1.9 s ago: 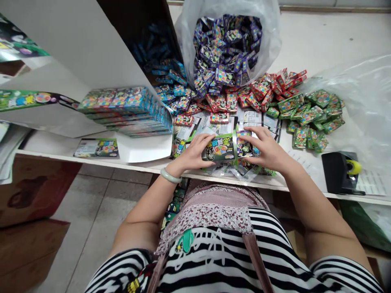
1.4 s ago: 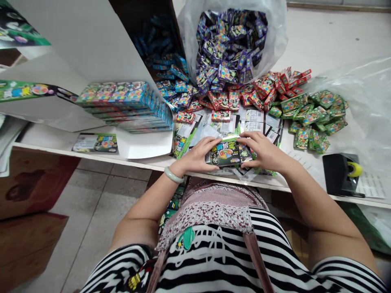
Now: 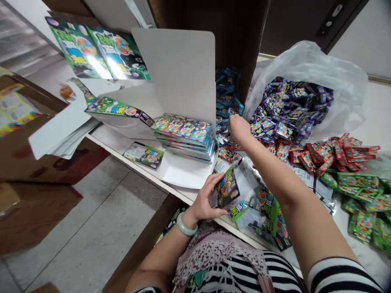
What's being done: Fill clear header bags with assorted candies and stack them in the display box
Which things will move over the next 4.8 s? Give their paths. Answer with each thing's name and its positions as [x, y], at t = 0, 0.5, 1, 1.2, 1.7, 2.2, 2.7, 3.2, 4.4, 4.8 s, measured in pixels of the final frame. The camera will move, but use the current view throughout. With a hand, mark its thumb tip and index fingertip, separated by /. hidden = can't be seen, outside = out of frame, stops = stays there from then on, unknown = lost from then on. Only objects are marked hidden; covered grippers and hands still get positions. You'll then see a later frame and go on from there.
green and black printed header bag: [227, 189] [246, 199] [262, 206] [268, 213] [274, 223] [283, 222] [281, 245] [269, 248] [273, 256] [273, 256]
blue candy pack: [233, 115] [282, 194] [304, 204] [310, 236] [303, 232] [317, 232] [295, 222] [277, 226] [282, 232] [280, 233]
left hand: [225, 220]/[224, 176] [244, 223]/[243, 184] [256, 226]/[263, 191] [256, 230]/[269, 198] [261, 242]/[277, 206] [270, 241]/[277, 203] [282, 234]/[279, 210] [271, 243]/[271, 219] [273, 229]/[268, 224] [278, 232]/[273, 227]
right hand: [232, 126]/[231, 122] [286, 185]/[280, 176] [296, 215]/[303, 191] [313, 249]/[304, 219] [303, 242]/[290, 216] [295, 248]/[301, 207] [296, 233]/[294, 221] [279, 238]/[279, 232] [293, 240]/[296, 231] [286, 238]/[290, 236]

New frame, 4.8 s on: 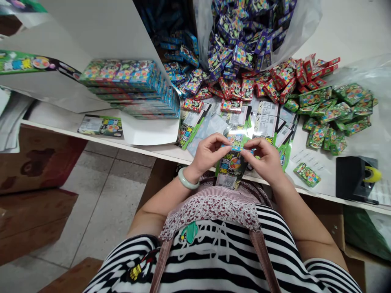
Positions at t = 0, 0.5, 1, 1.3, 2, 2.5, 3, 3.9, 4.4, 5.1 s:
blue candy pack: [236, 149] [230, 149] [233, 146] [233, 144] [235, 142] [235, 139] [234, 139] [236, 148] [234, 146] [229, 146]
left hand: [232, 148]/[229, 147] [227, 148]/[223, 148] [230, 156]/[230, 151] [230, 153]/[230, 148] [231, 151]/[233, 145] [231, 150]/[232, 144] [231, 150]/[229, 145] [235, 151]/[230, 151] [225, 149]/[222, 146] [225, 144]/[224, 143]
right hand: [241, 152]/[245, 151] [235, 153]/[238, 156] [238, 145]/[238, 148] [238, 143]/[238, 146] [239, 142]/[239, 145] [238, 138]/[240, 143] [238, 138]/[240, 142] [240, 150]/[241, 152] [240, 152]/[238, 147] [237, 153]/[230, 148]

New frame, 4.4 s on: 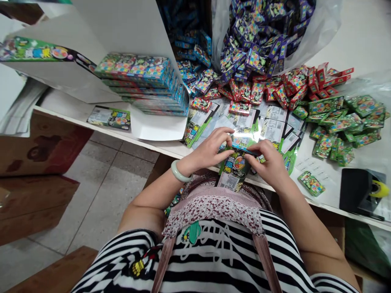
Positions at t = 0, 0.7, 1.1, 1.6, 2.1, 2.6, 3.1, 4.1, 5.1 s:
green and black printed header bag: [234, 169] [232, 171] [233, 171] [233, 170] [238, 169] [251, 170] [249, 171] [245, 171] [130, 62]
left hand: [232, 151]/[229, 148] [233, 146]/[231, 145] [231, 152]/[232, 154] [230, 155]/[232, 148] [235, 153]/[233, 146] [248, 151]/[247, 146] [248, 152]/[246, 147] [253, 153]/[246, 150] [139, 83]/[147, 65]
right hand: [246, 155]/[245, 150] [244, 156]/[237, 150] [245, 157]/[236, 153] [246, 156]/[244, 153] [252, 156]/[247, 153] [333, 175]/[331, 173] [339, 177]/[335, 180] [251, 147]/[257, 149] [197, 115]/[204, 117]

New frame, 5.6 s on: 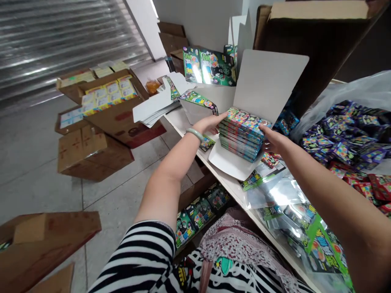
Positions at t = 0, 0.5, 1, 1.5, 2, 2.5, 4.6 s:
green and black printed header bag: [247, 120] [241, 130] hidden hidden hidden hidden hidden
stack of filled candy bags: [244, 129] [239, 134] [232, 154] [228, 155] [230, 157] [231, 156] [232, 161]
display box with white lid: [246, 137] [246, 137] [242, 144] [240, 144] [240, 144] [240, 144] [237, 146]
left hand: [228, 113]/[224, 127] [221, 127]/[223, 130] [215, 157]/[218, 139] [214, 150]/[216, 139] [215, 150]/[212, 138] [215, 148]/[212, 136] [232, 151]/[234, 148]
right hand: [257, 125]/[256, 134] [250, 140]/[256, 133] [240, 173]/[259, 153] [238, 168]/[254, 152] [245, 176]/[261, 158] [245, 174]/[260, 158] [233, 142]/[239, 146]

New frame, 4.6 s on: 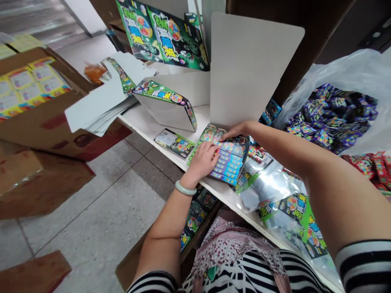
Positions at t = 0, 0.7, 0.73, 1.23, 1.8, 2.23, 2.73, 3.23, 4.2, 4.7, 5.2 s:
green and black printed header bag: hidden hidden hidden hidden hidden hidden hidden [295, 229] [303, 231] [311, 220] [311, 207]
clear plastic sleeve: hidden hidden hidden hidden [271, 189] [271, 187] [273, 199] [292, 209] hidden hidden hidden
left hand: [218, 153]/[219, 149] [218, 154]/[218, 150] [218, 154]/[218, 150] [219, 150]/[218, 138] [246, 170]/[247, 162] [273, 204]/[272, 189] [271, 216]/[270, 193] [278, 224]/[280, 217] [297, 216]/[288, 217] [309, 226]/[314, 210] [303, 202]/[307, 192]
right hand: [217, 142]/[224, 145] [221, 148]/[221, 129] [221, 148]/[221, 129] [224, 147]/[226, 133] [310, 204]/[301, 196] [301, 207]/[294, 198] [290, 215]/[287, 203] [337, 226]/[328, 219] [341, 242]/[329, 233] [346, 237]/[322, 225] [347, 228]/[359, 203]

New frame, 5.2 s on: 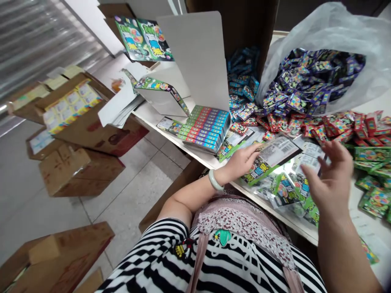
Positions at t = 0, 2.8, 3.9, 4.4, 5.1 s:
green and black printed header bag: [270, 160] [264, 198] [273, 195] [279, 199] [273, 198]
left hand: [260, 155]/[267, 148] [273, 179]/[271, 176] [279, 172]/[275, 168] [287, 176]/[283, 176] [287, 181]/[286, 172]
right hand: [290, 167]/[303, 146] [283, 184]/[282, 183] [378, 234]/[375, 235] [310, 183]/[309, 186] [279, 173]/[281, 173]

